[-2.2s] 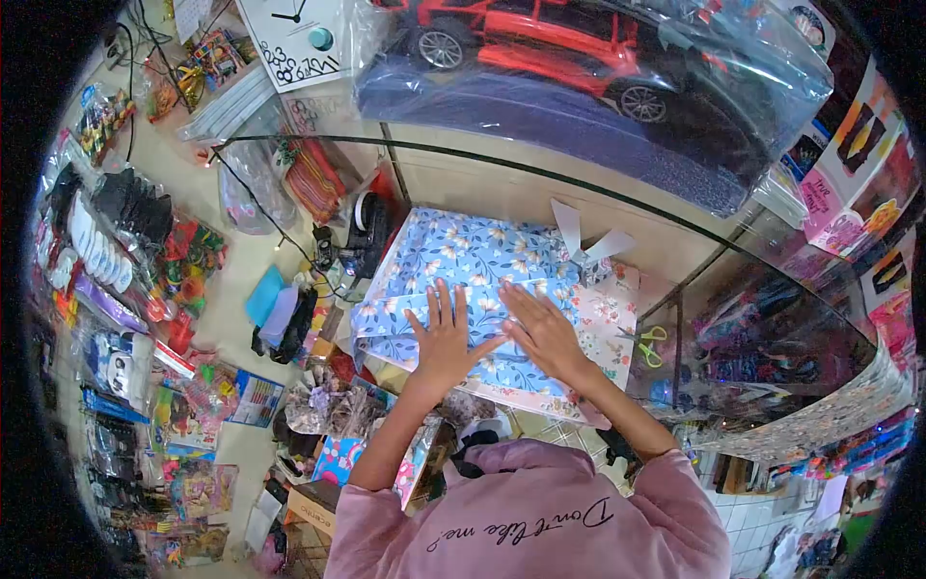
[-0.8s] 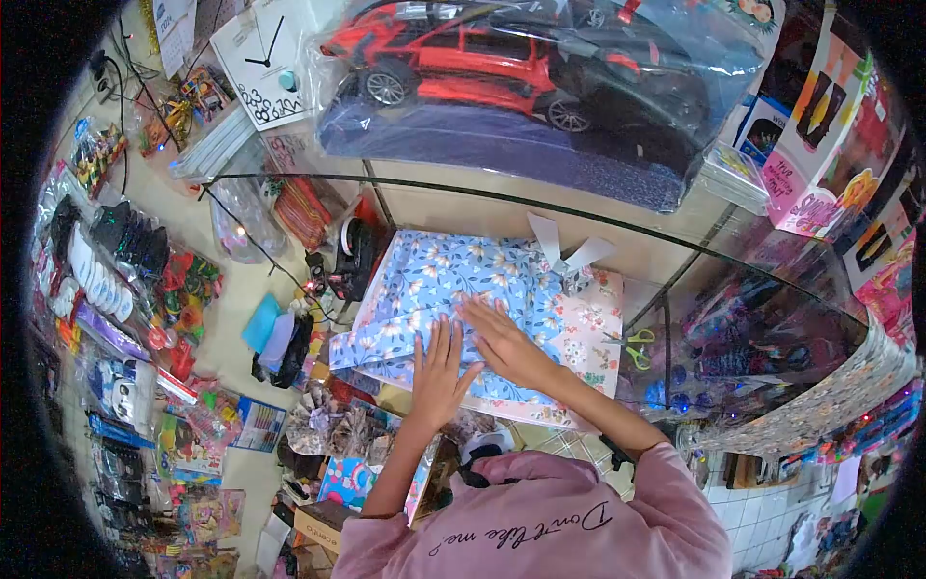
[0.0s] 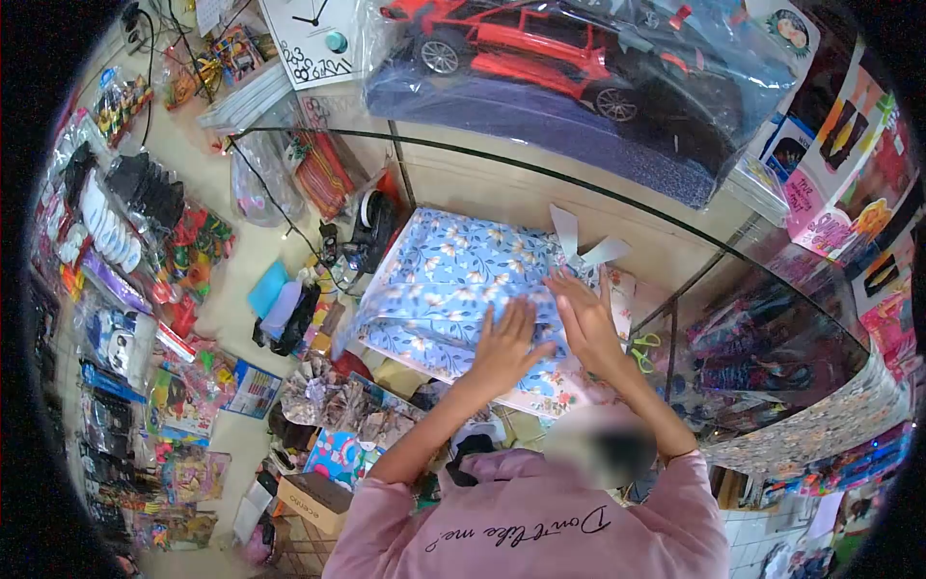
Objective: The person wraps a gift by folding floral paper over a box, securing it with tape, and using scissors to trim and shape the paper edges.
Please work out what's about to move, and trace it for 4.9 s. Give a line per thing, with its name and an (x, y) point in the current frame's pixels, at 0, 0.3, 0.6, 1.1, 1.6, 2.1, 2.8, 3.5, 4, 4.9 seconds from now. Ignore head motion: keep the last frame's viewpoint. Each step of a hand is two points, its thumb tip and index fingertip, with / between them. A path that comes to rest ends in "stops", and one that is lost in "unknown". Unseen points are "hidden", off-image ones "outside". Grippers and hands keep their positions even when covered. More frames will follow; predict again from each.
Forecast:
folded blue floral paper strip: (475, 307) (474, 298) (454, 285) (413, 290) stops
left hand: (547, 346)/(531, 307) (512, 344)/(513, 322) (446, 322)/(440, 300) (354, 275)/(348, 259) (360, 278)/(362, 254) (363, 284)/(365, 277) (355, 286)/(361, 275) (367, 281)/(366, 277) (364, 280)/(364, 280) (351, 264)/(352, 266)
right hand: (559, 302)/(550, 283) (528, 297)/(516, 300) (469, 295)/(466, 283) (370, 242)/(374, 234) (360, 243)/(367, 248) (348, 267)/(354, 265) (374, 274)/(376, 269) (378, 262)/(380, 257) (367, 257)/(370, 248) (363, 277)/(366, 269)

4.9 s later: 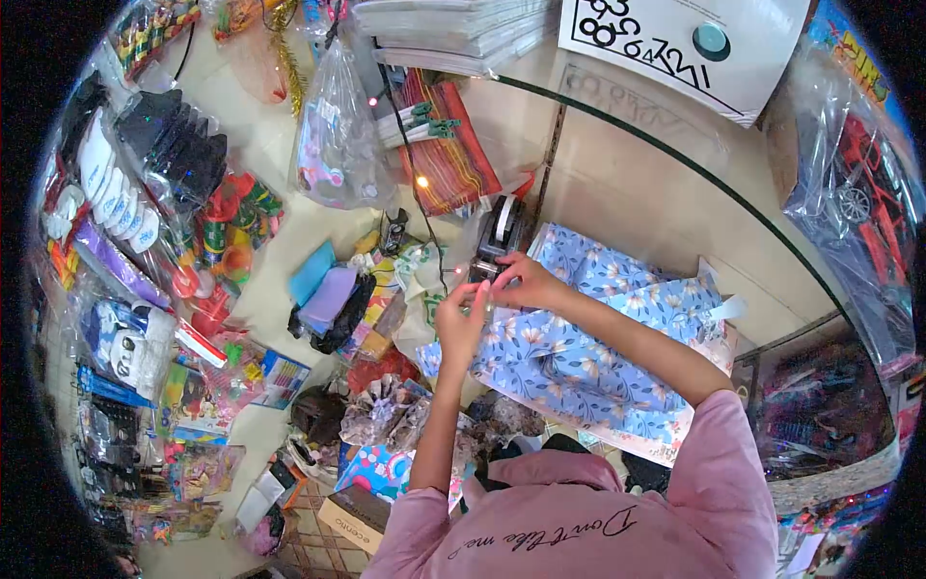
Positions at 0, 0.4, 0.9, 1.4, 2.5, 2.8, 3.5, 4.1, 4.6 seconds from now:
folded blue floral paper strip: (564, 334) (564, 334) (564, 334) (564, 334) (564, 334) (564, 334) (597, 327) (595, 355) (595, 360)
piece of clear tape: (488, 285) (488, 282) (489, 294) (532, 288) (613, 419) (639, 335) (619, 307) (616, 350) (611, 349)
left hand: (486, 290)/(482, 290) (484, 283)/(487, 280) (486, 301)/(489, 300) (517, 310)/(516, 281) (613, 332)/(617, 297) (627, 342)/(638, 300) (606, 356)/(611, 337) (600, 395)/(614, 375) (598, 391)/(603, 373)
right hand: (490, 303)/(492, 292) (488, 299)/(488, 291) (489, 310)/(498, 306) (550, 307)/(543, 301) (620, 428)/(611, 426) (649, 354)/(647, 338) (627, 310)/(622, 300) (622, 361)/(621, 349) (615, 358)/(613, 347)

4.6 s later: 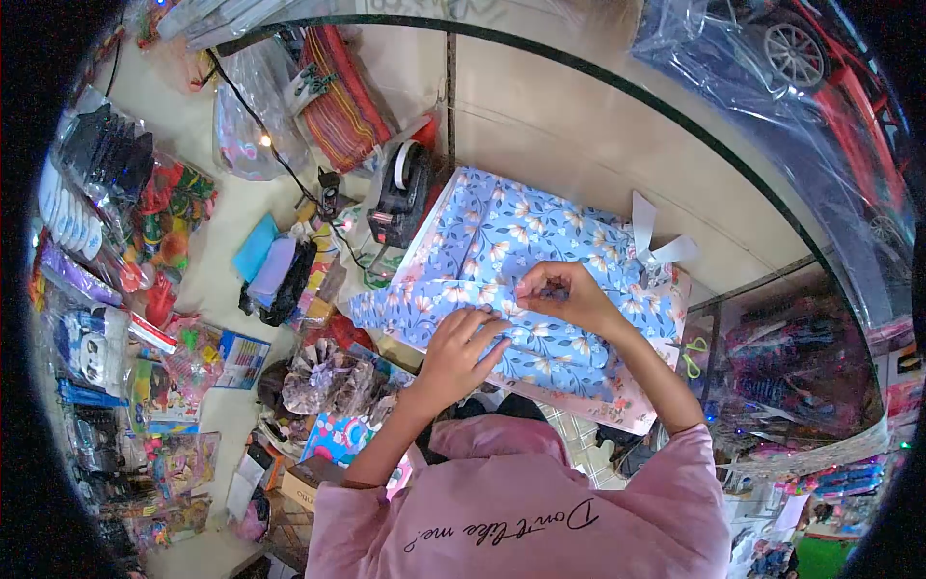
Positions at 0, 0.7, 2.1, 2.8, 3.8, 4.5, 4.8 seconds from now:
folded blue floral paper strip: (509, 310) (512, 309) (543, 312) (574, 343) (592, 355) (599, 357) (601, 357)
green-handled scissors: (692, 356) (692, 356) (692, 356) (692, 356) (702, 350) (709, 386) (707, 388)
piece of clear tape: (517, 297) (518, 289) (573, 307) hidden hidden hidden hidden
left hand: (504, 345)/(508, 324) (512, 346)/(514, 317) (571, 333)/(561, 310) (652, 404)/(647, 385) (666, 396)/(688, 331) (677, 396)/(699, 328) (678, 394)/(699, 326)
right hand: (522, 307)/(519, 294) (525, 297)/(527, 285) (582, 317)/(575, 310) (673, 391)/(681, 359) (705, 376)/(709, 350) (720, 411)/(716, 382) (717, 410)/(714, 382)

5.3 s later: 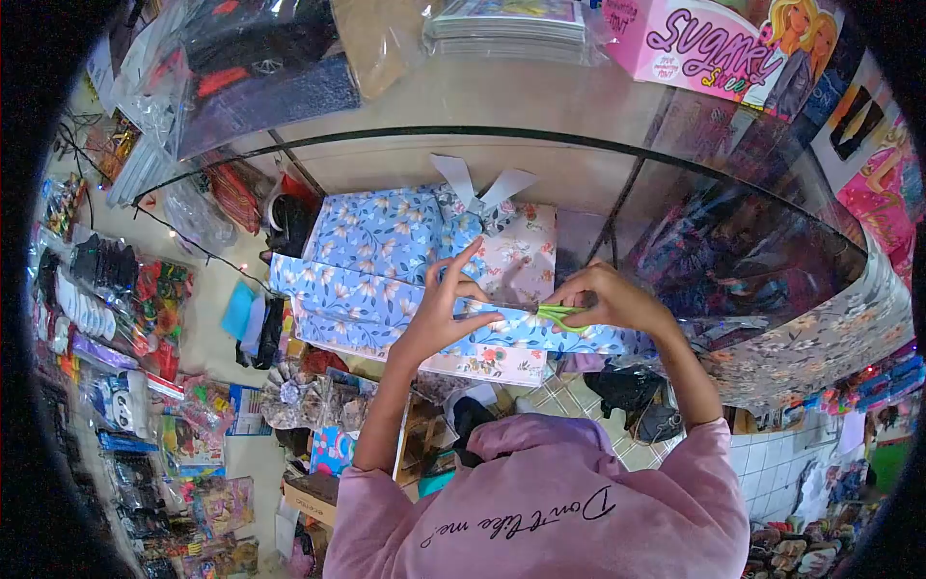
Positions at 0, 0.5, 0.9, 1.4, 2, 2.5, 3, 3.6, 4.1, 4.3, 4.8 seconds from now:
folded blue floral paper strip: (449, 311) (448, 309) (448, 306) (448, 308) (454, 307) (430, 301) (407, 309) (384, 298) (401, 313) (407, 315) (414, 327)
green-handled scissors: (543, 311) (539, 312) (543, 303) (550, 262) stops
left hand: (499, 323)/(477, 242) (499, 323)/(477, 243) (498, 321)/(476, 243) (497, 313)/(493, 301) (468, 292)/(460, 264) (404, 284)/(377, 251) (349, 251)/(318, 223) (385, 270)/(349, 248) stops
right hand: (562, 331)/(549, 308) (556, 331)/(544, 310) (557, 319)/(546, 297) (557, 282)/(557, 255) (500, 333)/(507, 302) (515, 333)/(519, 323) (466, 360)/(460, 343) (444, 338)/(441, 332) (418, 358)/(419, 316) (430, 366)/(429, 322) (463, 387)/(461, 337)

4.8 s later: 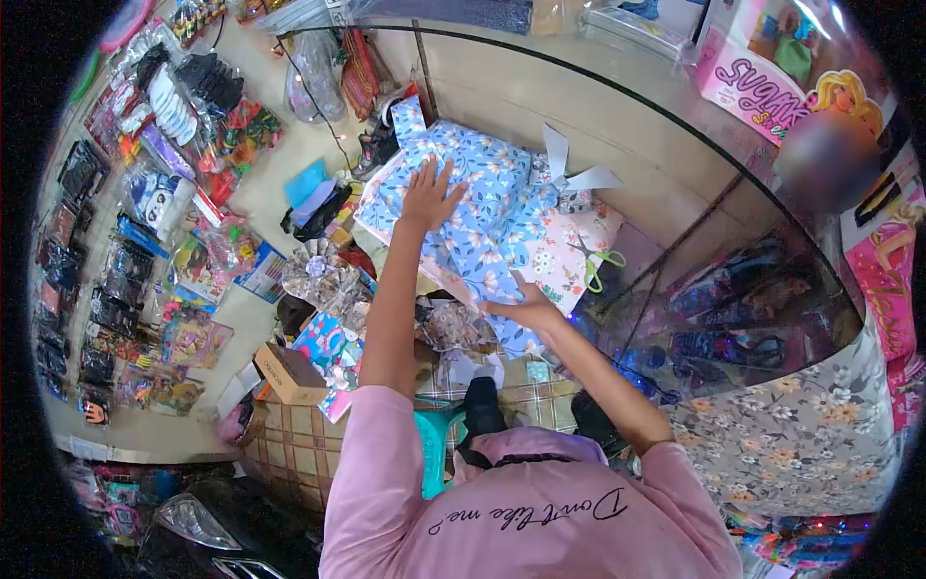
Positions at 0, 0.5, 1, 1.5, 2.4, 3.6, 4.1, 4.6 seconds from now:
folded blue floral paper strip: (466, 243) (469, 244) (470, 246) (467, 238) (470, 245) (470, 264) stops
green-handled scissors: (593, 261) (593, 261) (593, 261) (593, 261) (593, 261) (572, 324) (547, 420) (539, 413)
right hand: (480, 309)/(498, 275) (498, 337)/(502, 317) (500, 357)/(505, 326) (502, 405)/(506, 360) (515, 331)/(520, 314) (574, 354)/(578, 330) (543, 438)/(545, 417) (534, 430)/(536, 407)

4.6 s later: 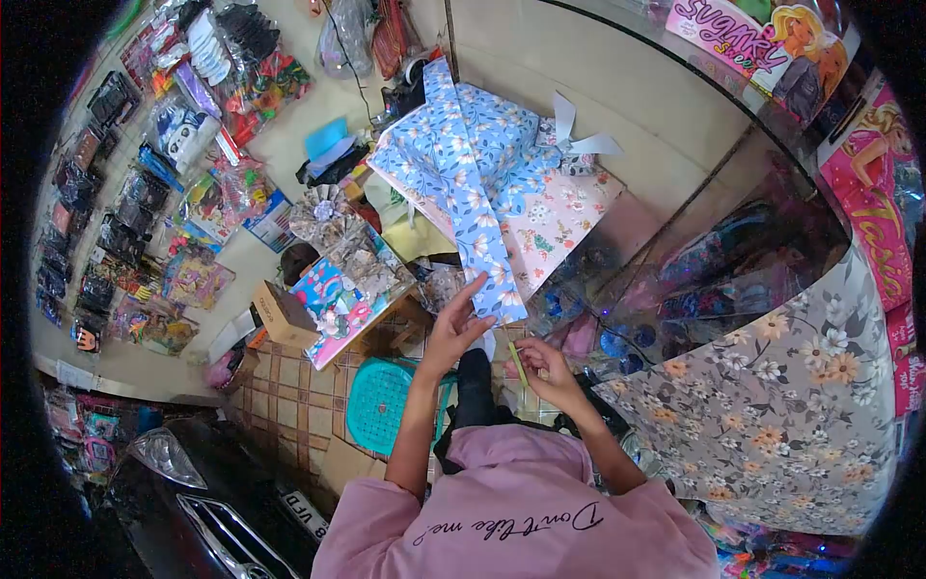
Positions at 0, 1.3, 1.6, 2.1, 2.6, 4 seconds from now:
folded blue floral paper strip: (466, 193) (513, 165) stops
green-handled scissors: (515, 358) (538, 284) (539, 287) (535, 343) (564, 302) (604, 306)
left hand: (494, 322)/(485, 276) (513, 269)/(518, 257) (511, 279)/(515, 269) (481, 264)/(482, 257) (533, 291)/(530, 277) (547, 296)/(535, 268)
right hand: (507, 371)/(512, 349) (537, 316)/(554, 276) (538, 324)/(552, 283) (530, 364)/(521, 331) (543, 305)/(563, 282) (578, 314)/(595, 291)

